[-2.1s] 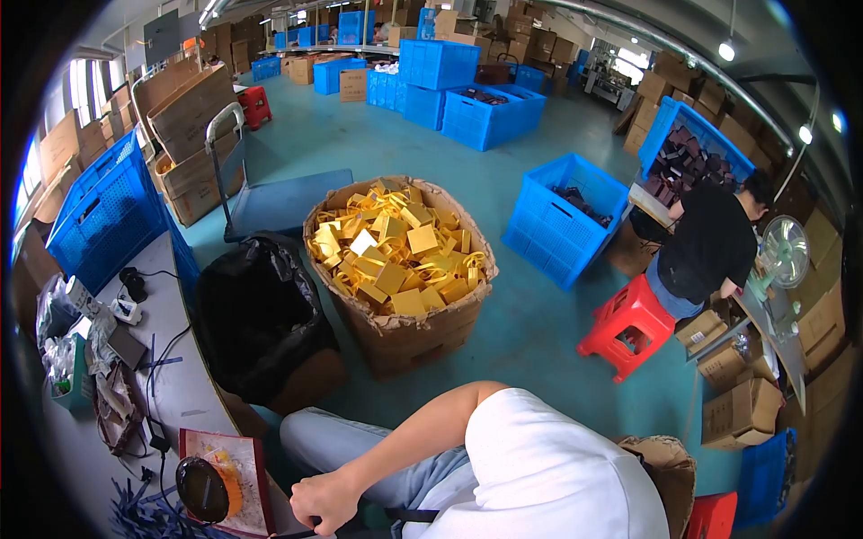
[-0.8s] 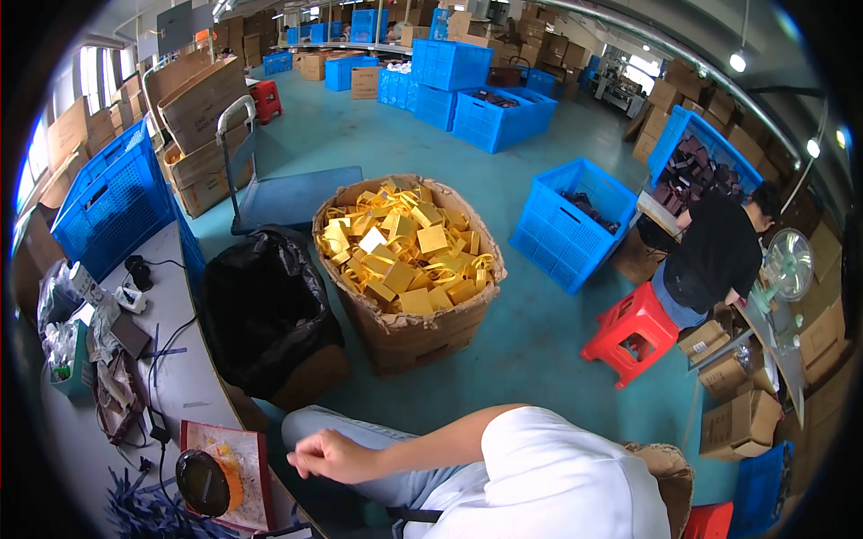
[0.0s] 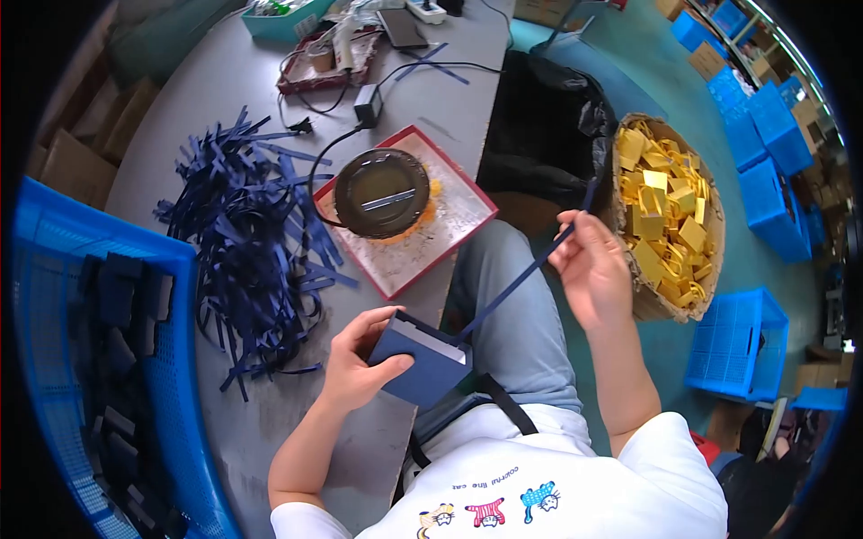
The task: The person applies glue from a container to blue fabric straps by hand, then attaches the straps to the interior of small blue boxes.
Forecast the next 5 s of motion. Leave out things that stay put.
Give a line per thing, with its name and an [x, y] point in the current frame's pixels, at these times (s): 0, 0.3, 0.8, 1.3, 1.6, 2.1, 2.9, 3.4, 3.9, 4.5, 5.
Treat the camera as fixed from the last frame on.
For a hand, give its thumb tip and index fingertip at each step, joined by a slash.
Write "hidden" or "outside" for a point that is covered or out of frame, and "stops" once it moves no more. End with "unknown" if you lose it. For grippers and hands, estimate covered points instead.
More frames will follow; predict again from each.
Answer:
small navy blue box: [419, 361] [422, 362] [416, 365] [416, 366] [415, 366] [412, 396] [411, 381] [420, 391] [400, 440] [425, 435] [414, 403]
navy fabric strap: [523, 276] [516, 287] [453, 289] [455, 291] [474, 302] [446, 348] [430, 321] [416, 329] [385, 438] [413, 435] [404, 418]
navy fabric strap: hidden hidden hidden hidden hidden hidden hidden hidden hidden [337, 323] [366, 324]
left hand: [414, 361]/[403, 310] [420, 362]/[412, 317] [419, 366]/[412, 321] [421, 368]/[414, 322] [414, 365]/[406, 320] [411, 402]/[406, 350] [407, 386]/[397, 338] [381, 376]/[389, 329] [397, 440]/[439, 406] [434, 447]/[447, 392] [432, 412]/[421, 361]
right hand: [587, 218]/[570, 219] [527, 210]/[509, 219] [421, 211]/[424, 227] [419, 214]/[426, 226] [441, 241]/[449, 252] [423, 363]/[439, 359] [434, 329]/[433, 296] [468, 392]/[469, 380] [362, 315]/[359, 309] [390, 341]/[392, 339] [436, 332]/[434, 347]

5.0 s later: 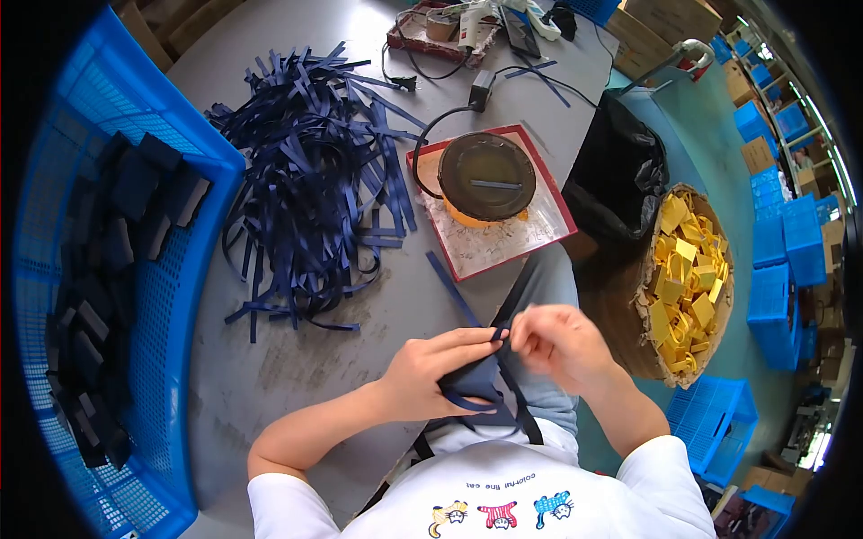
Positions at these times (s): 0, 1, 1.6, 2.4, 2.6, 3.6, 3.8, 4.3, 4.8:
small navy blue box: [481, 388] [474, 380] [477, 382] [472, 369] [470, 369] [468, 362] [467, 362] [465, 348] [468, 342]
navy fabric strap: [465, 402] [447, 357] [449, 362] [455, 383] [453, 384] [438, 388] [438, 388] [447, 376] [449, 358]
navy fabric strap: [458, 296] [545, 270] [538, 258] [538, 260] [542, 264] [535, 354] [533, 354] [517, 328] [573, 280]
left hand: [494, 401]/[503, 348] [474, 374]/[493, 330] [477, 380]/[494, 336] [476, 361]/[482, 319] [474, 363]/[481, 321] [464, 371]/[467, 313] [465, 369]/[467, 311] [462, 348]/[458, 297] [465, 337]/[458, 294]
right hand: [531, 324]/[522, 338] [547, 195]/[548, 207] [532, 196]/[538, 208] [531, 200]/[533, 215] [533, 204]/[537, 216] [521, 368]/[533, 365] [520, 364]/[531, 360] [562, 316]/[558, 326] [635, 239]/[622, 235]

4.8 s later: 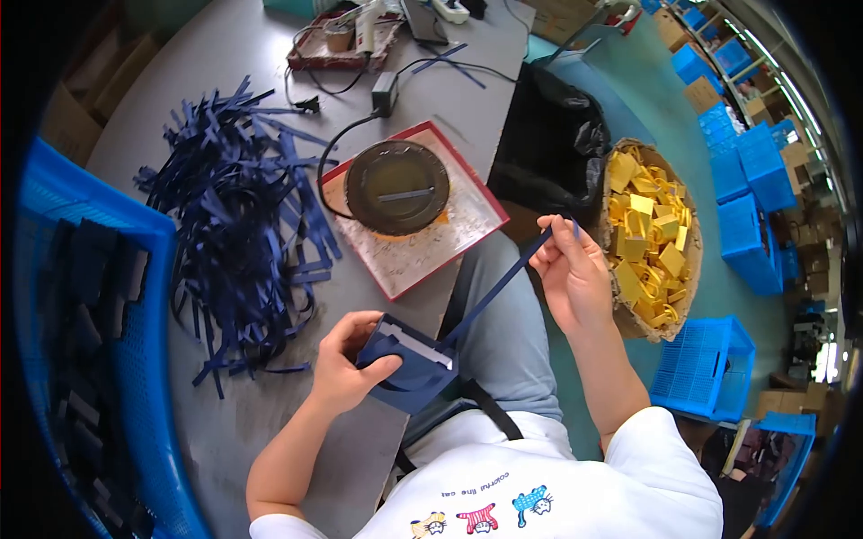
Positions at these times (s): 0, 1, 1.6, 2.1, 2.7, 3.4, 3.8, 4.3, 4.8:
small navy blue box: [409, 365] [417, 328] [441, 354] [434, 358] [429, 362] [422, 366] [431, 391] [425, 391] [429, 398]
navy fabric strap: [394, 384] hidden hidden [419, 381] [413, 384] [404, 388] [419, 428] [416, 426] [411, 433]
navy fabric strap: [503, 280] [539, 260] [535, 289] [496, 270] [479, 275] [472, 302] [482, 334] [461, 340] [479, 328]
left hand: [404, 361]/[389, 318] [407, 335]/[388, 300] [436, 350]/[430, 308] [436, 363]/[423, 320] unknown
right hand: [566, 222]/[550, 220] [556, 208]/[543, 221] [553, 207]/[539, 213] [497, 188]/[490, 206] [459, 195]/[463, 210] [485, 268]/[497, 280] [456, 355]/[472, 353] [442, 352]/[458, 345] [502, 266]/[487, 268]

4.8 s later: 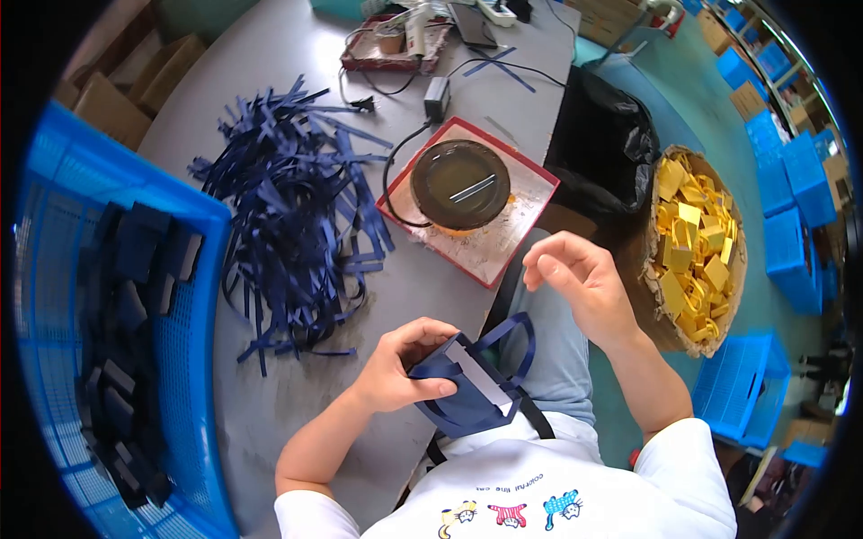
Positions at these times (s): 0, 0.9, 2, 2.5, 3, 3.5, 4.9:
small navy blue box: hidden hidden [124, 463] [114, 396] [248, 400] [452, 345] [414, 457]
left hand: [456, 391]/[460, 337] outside [124, 450]/[121, 471] [137, 401]/[110, 401] [250, 413]/[222, 390] [429, 386]/[415, 328] [409, 463]/[449, 389]
right hand: [545, 263]/[531, 265] [376, 354]/[382, 352] [370, 350]/[391, 351] [372, 352]/[387, 352] [386, 341]/[383, 324] [490, 344]/[477, 317] [274, 217]/[285, 206]

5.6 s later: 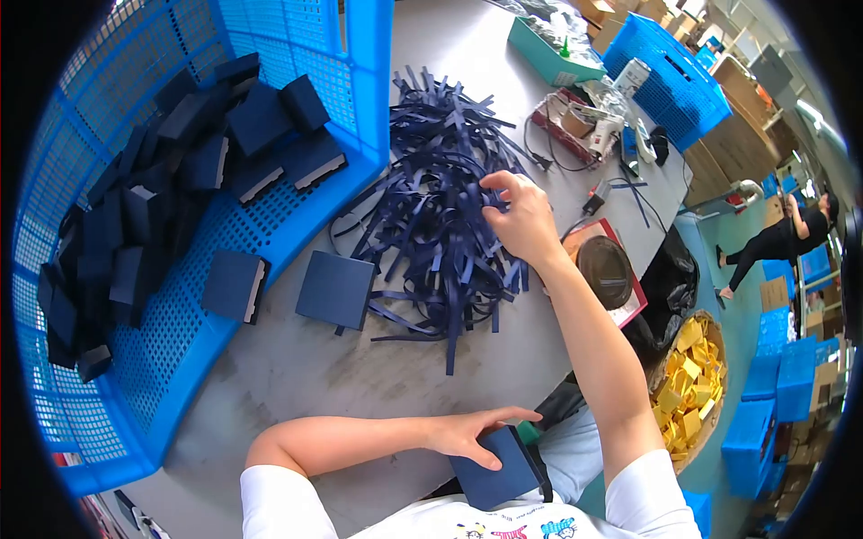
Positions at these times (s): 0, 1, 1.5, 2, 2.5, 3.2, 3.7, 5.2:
small navy blue box: [496, 468] [487, 476] [495, 474] [498, 473] [550, 459] [572, 423] hidden [587, 403]
navy fabric strap: hidden hidden [586, 361] [663, 403] [656, 405] [634, 343] [627, 338] [627, 410]
left hand: [504, 469]/[543, 417] [491, 481]/[538, 431] [492, 481]/[521, 449] [493, 477]/[519, 443] [546, 466]/[563, 426] [564, 431]/[580, 401] unknown
right hand: [491, 208]/[491, 183] [493, 230]/[498, 228] [668, 276]/[657, 257] [671, 390]/[659, 393] [670, 374]/[660, 379] [647, 307]/[636, 319] [634, 301]/[626, 311] [617, 420]/[620, 423]

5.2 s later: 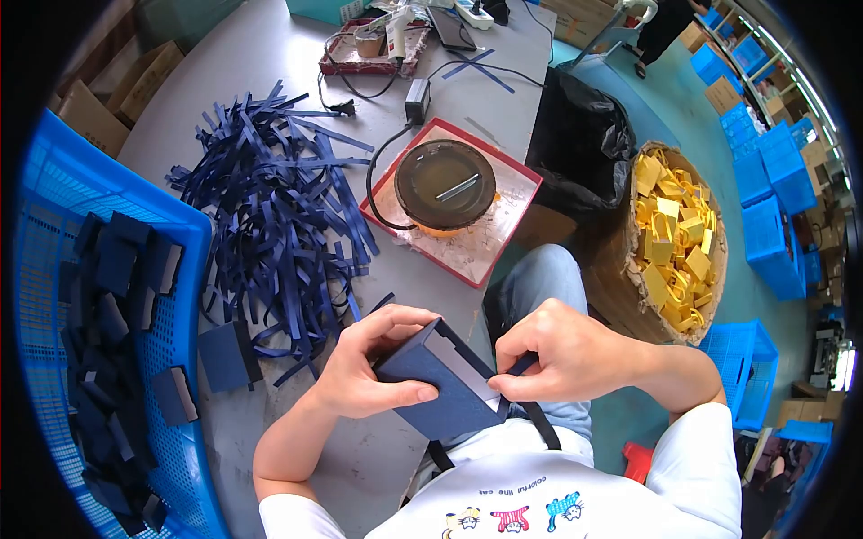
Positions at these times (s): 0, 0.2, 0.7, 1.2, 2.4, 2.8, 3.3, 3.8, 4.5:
small navy blue box: [442, 383] [442, 382] [446, 354] [457, 350] hidden [453, 352] [453, 370] [454, 380] [455, 354]
navy fabric strap: [522, 362] [517, 359] [497, 327] [579, 255] [513, 272] [519, 281] [525, 295] [494, 325] [485, 279]
left hand: [438, 397]/[438, 317] [437, 394]/[437, 318] [442, 360]/[432, 298] [451, 346]/[440, 300] unknown
right hand: [503, 385]/[520, 381] [502, 374]/[517, 367] [534, 330]/[528, 349] [623, 215]/[600, 224] [498, 197]/[500, 206] [503, 211]/[505, 215] [495, 312]/[504, 309] [472, 343]/[484, 340] [544, 312]/[531, 314]

